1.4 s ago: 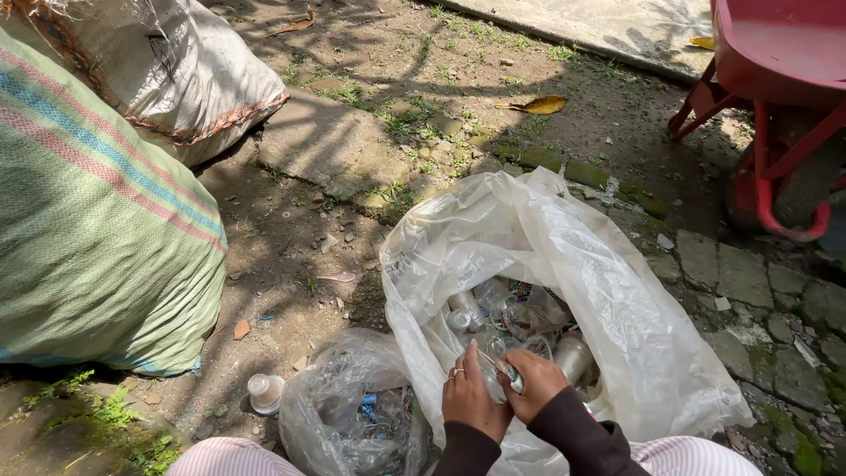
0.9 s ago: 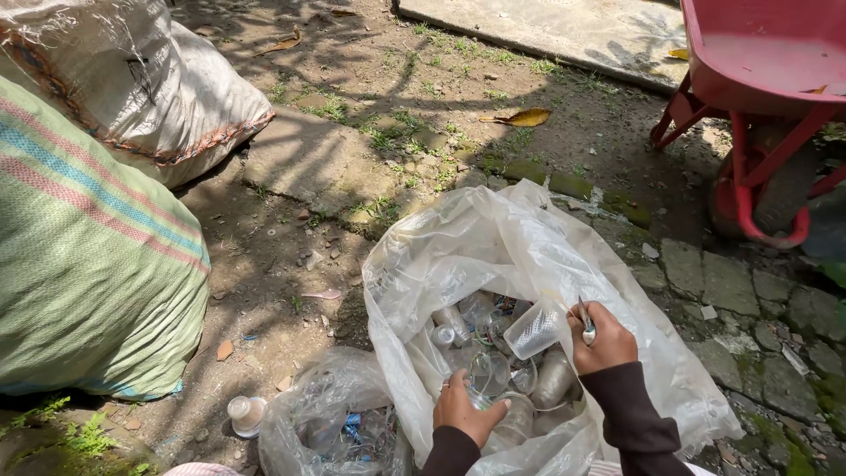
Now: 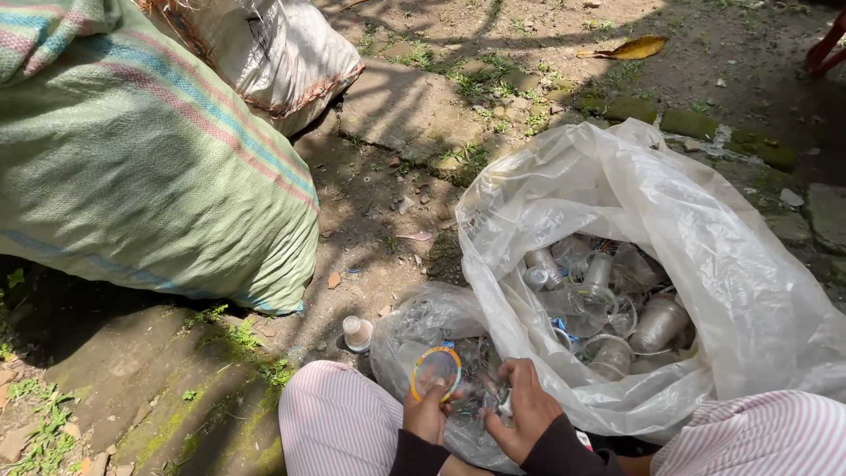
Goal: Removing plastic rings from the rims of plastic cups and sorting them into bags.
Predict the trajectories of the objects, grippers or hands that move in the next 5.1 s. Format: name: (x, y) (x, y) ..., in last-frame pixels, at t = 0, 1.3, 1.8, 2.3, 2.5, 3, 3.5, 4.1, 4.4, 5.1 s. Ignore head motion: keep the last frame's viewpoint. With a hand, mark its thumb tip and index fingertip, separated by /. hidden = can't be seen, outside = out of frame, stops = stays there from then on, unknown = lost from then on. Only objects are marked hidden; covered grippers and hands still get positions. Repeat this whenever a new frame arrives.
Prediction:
utility knife with red, white and blue handle: (508, 406) (525, 415) (494, 411) (500, 427) (505, 421) (508, 417) (493, 404) (477, 416) (498, 426) (555, 417)
clear plastic cup with orange rim: (436, 376) (445, 401) (436, 392) (440, 383) (443, 386) (440, 389) (453, 396) (451, 384) (452, 385) (442, 397)
left hand: (441, 383)/(436, 367) (452, 418)/(454, 419) (446, 399)/(449, 406) (447, 401)/(450, 401) (445, 407)/(446, 392) (446, 407)/(448, 405) (453, 414)/(456, 412) (449, 394)/(452, 406) (449, 399)/(457, 413) (438, 413)/(443, 422)
right hand: (488, 413)/(502, 372) (497, 401)/(498, 379) (480, 412)/(482, 401) (471, 425)/(477, 413) (474, 419)/(483, 402) (476, 419)/(482, 402) (473, 409)/(471, 406) (470, 417)/(476, 416) (470, 416)/(481, 413) (514, 393)/(533, 390)

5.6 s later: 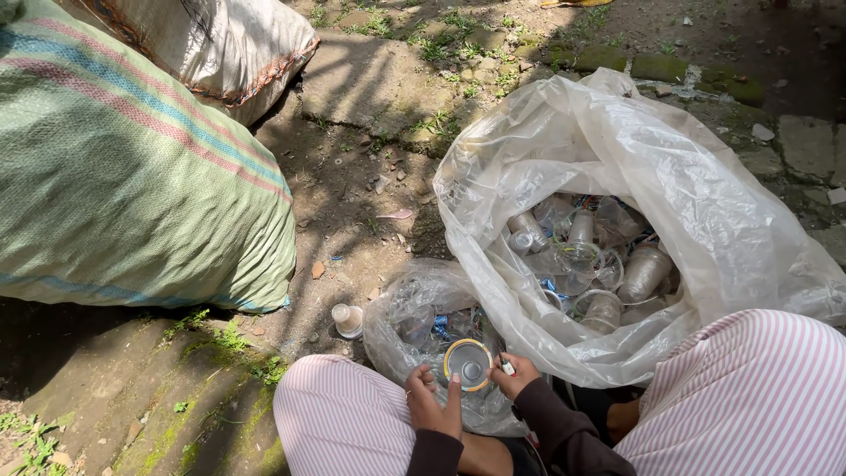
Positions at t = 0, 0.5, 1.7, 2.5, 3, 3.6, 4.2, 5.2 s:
utility knife with red, white and blue handle: (508, 369) (503, 395) (515, 394) (513, 399) (515, 394) (515, 394) (502, 373) (501, 367)
clear plastic cup with orange rim: (467, 365) (445, 369) (451, 378) stops
left hand: (456, 381)/(428, 367) (458, 394)/(459, 384) (464, 397)/(469, 391) (465, 398)/(471, 391) (465, 401)/(473, 399) (472, 393)/(470, 393) (471, 398)/(473, 392) (472, 400)/(473, 390)
right hand: (489, 373)/(495, 373) (483, 380)/(483, 384) (491, 374)/(494, 382) (487, 374)/(494, 388) (493, 372)/(492, 383) (488, 371)/(495, 388) (497, 356)/(496, 377) (493, 345)/(493, 367)

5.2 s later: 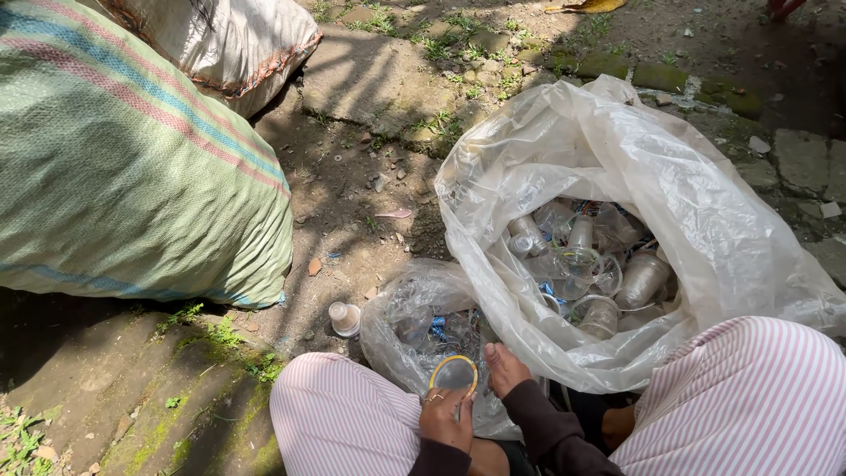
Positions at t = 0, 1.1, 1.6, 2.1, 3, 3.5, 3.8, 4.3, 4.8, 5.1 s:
utility knife with red, white and blue handle: (498, 368) (487, 381) (501, 400) (529, 385) (481, 386) (519, 393) (499, 366) (493, 379) (497, 374) (503, 369)
clear plastic cup with orange rim: (452, 378) (450, 376) (440, 361) (447, 372) (444, 370) (445, 372) (452, 382) (455, 375) (459, 378) (460, 369)
left hand: (470, 400)/(471, 390) (468, 396)/(464, 392) (458, 393)/(456, 384) (465, 395)/(457, 395) (449, 385)/(450, 379) (444, 395)/(436, 384) (448, 399)/(444, 400) (452, 381)/(435, 383) (480, 388)/(434, 352) (465, 385)/(425, 359)
right hand: (491, 346)/(490, 368) (479, 383)/(486, 381) (472, 394)/(484, 386) (488, 372)/(504, 361) (477, 391)/(481, 382) (476, 388)/(490, 375) (477, 372)/(490, 366) (477, 388)/(484, 383) (483, 382)/(482, 377) (486, 377)/(488, 372)

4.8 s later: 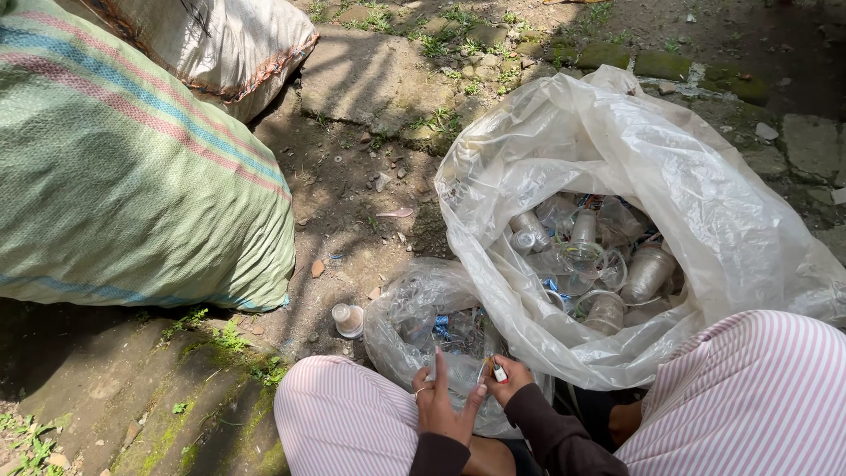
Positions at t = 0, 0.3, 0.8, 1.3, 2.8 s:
utility knife with red, white and blue handle: (500, 373) (505, 368) (487, 376) (481, 378) (504, 360)
clear plastic cup with orange rim: (461, 378) (461, 369) (456, 375) (458, 372) (440, 357)
left hand: (482, 388)/(436, 352) (466, 385)/(427, 359) (456, 387)/(448, 360) (477, 398)/(443, 373) (448, 391)/(450, 392)
right hand: (486, 382)/(485, 376) (488, 377)/(490, 372) (482, 380)/(488, 368) (476, 381)/(478, 358) (491, 359)/(492, 332)

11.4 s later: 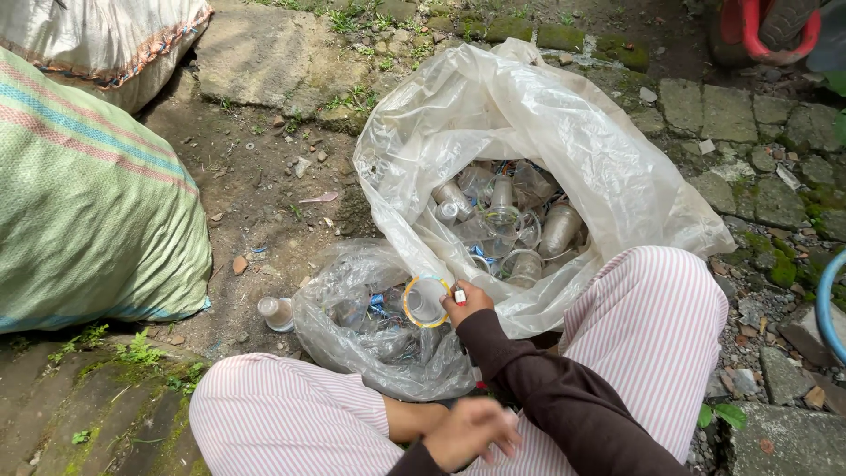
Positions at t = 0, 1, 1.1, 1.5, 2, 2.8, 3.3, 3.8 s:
utility knife with red, white and blue handle: (460, 296) (419, 331) (421, 330) (412, 334) (418, 331) (418, 336) (416, 341) (435, 321)
clear plastic cup with orange rim: (427, 301) (397, 334) (398, 333) (397, 331) (392, 336) (378, 324) (375, 337) (401, 346)
left hand: (510, 420)/(509, 433) (394, 339)/(395, 319) (394, 339)/(396, 321) (395, 339)/(393, 329) (386, 340)/(386, 328) (387, 344)/(392, 341) (397, 345)/(396, 347) (426, 361)/(420, 367)
right hand: (445, 301)/(454, 300) (415, 332)/(420, 317) (418, 331)/(424, 315) (408, 335)/(421, 330) (413, 330)/(415, 329) (411, 339)/(415, 308) (411, 346)/(419, 336) (429, 320)/(437, 322)

